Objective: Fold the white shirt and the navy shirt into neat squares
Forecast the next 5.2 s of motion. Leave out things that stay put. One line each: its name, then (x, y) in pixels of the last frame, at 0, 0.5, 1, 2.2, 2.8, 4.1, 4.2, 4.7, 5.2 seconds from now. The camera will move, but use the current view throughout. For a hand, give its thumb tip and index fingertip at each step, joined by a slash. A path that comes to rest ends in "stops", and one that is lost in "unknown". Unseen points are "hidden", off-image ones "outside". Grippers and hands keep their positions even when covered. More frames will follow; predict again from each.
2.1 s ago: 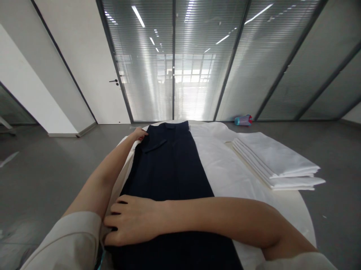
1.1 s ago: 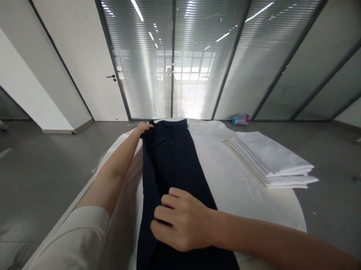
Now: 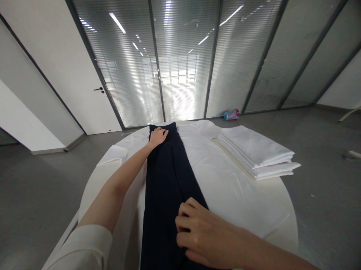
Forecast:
navy garment: (169, 187) (170, 191) (168, 188) (170, 191) (170, 192) (167, 162) stops
left hand: (168, 132)/(166, 133) (175, 150)/(175, 141) outside/(217, 240) (137, 267)/(161, 256) (139, 249)/(161, 231) unknown
right hand: (184, 254)/(188, 248) (181, 265)/(187, 257) (189, 211)/(190, 223) (222, 233)/(202, 228) (217, 222)/(196, 218) (191, 176)/(191, 175) (192, 177)/(193, 166) (198, 180)/(195, 163) (176, 174)/(170, 164)

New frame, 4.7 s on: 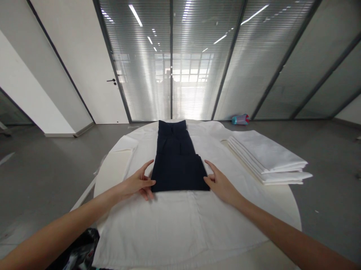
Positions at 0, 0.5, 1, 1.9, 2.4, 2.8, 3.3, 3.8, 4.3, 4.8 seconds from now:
navy garment: (177, 159) (176, 157) (176, 159) (178, 165) (178, 165) (179, 168) stops
left hand: (159, 181)/(152, 161) (176, 168)/(179, 159) (178, 179)/(180, 164) (164, 124)/(163, 125) (167, 133)/(167, 128) (163, 137)/(157, 130) (164, 146)/(164, 136) (172, 148)/(174, 141) (176, 156)/(178, 141) (173, 155)/(181, 146)
right hand: (206, 177)/(204, 161) (186, 168)/(180, 159) (183, 178)/(179, 164) (181, 135)/(180, 136) (199, 118)/(193, 123) (190, 136)/(193, 131) (190, 146)/(190, 138) (174, 144)/(173, 139) (176, 144)/(175, 138) (189, 153)/(183, 147)

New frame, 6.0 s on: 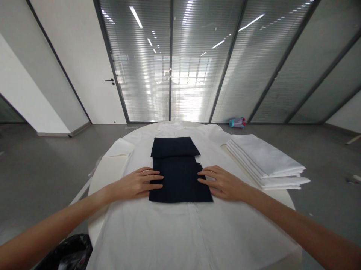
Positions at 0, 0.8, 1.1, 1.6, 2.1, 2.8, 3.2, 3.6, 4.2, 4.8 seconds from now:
navy garment: (178, 170) (175, 147) (174, 147) (174, 150) (175, 142) (178, 153) (178, 153) (177, 151) (178, 149) (176, 144)
left hand: (151, 190)/(164, 188) (162, 140)/(159, 139) (161, 140)/(159, 133) (170, 140)/(169, 140) (164, 129)/(160, 129) (178, 138)/(179, 139) (177, 147)/(174, 139) (170, 141)/(166, 137) (186, 158)/(186, 155) (173, 143)/(176, 139)
right hand: (209, 187)/(198, 182) (188, 141)/(190, 145) (187, 140)/(187, 135) (176, 138)/(177, 138) (186, 130)/(187, 128) (181, 139)/(178, 138) (182, 144)/(187, 139) (189, 141)/(192, 140) (188, 139)/(191, 137) (183, 137)/(186, 141)

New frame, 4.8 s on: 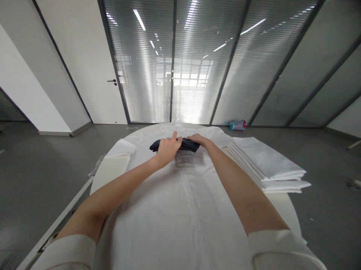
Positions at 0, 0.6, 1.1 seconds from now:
navy garment: (178, 146) (220, 127) (276, 158)
left hand: (174, 144)/(178, 140) (203, 132)/(212, 125) (256, 158)/(268, 155)
right hand: (185, 138)/(188, 142) (236, 123)/(241, 116) (294, 156)/(298, 152)

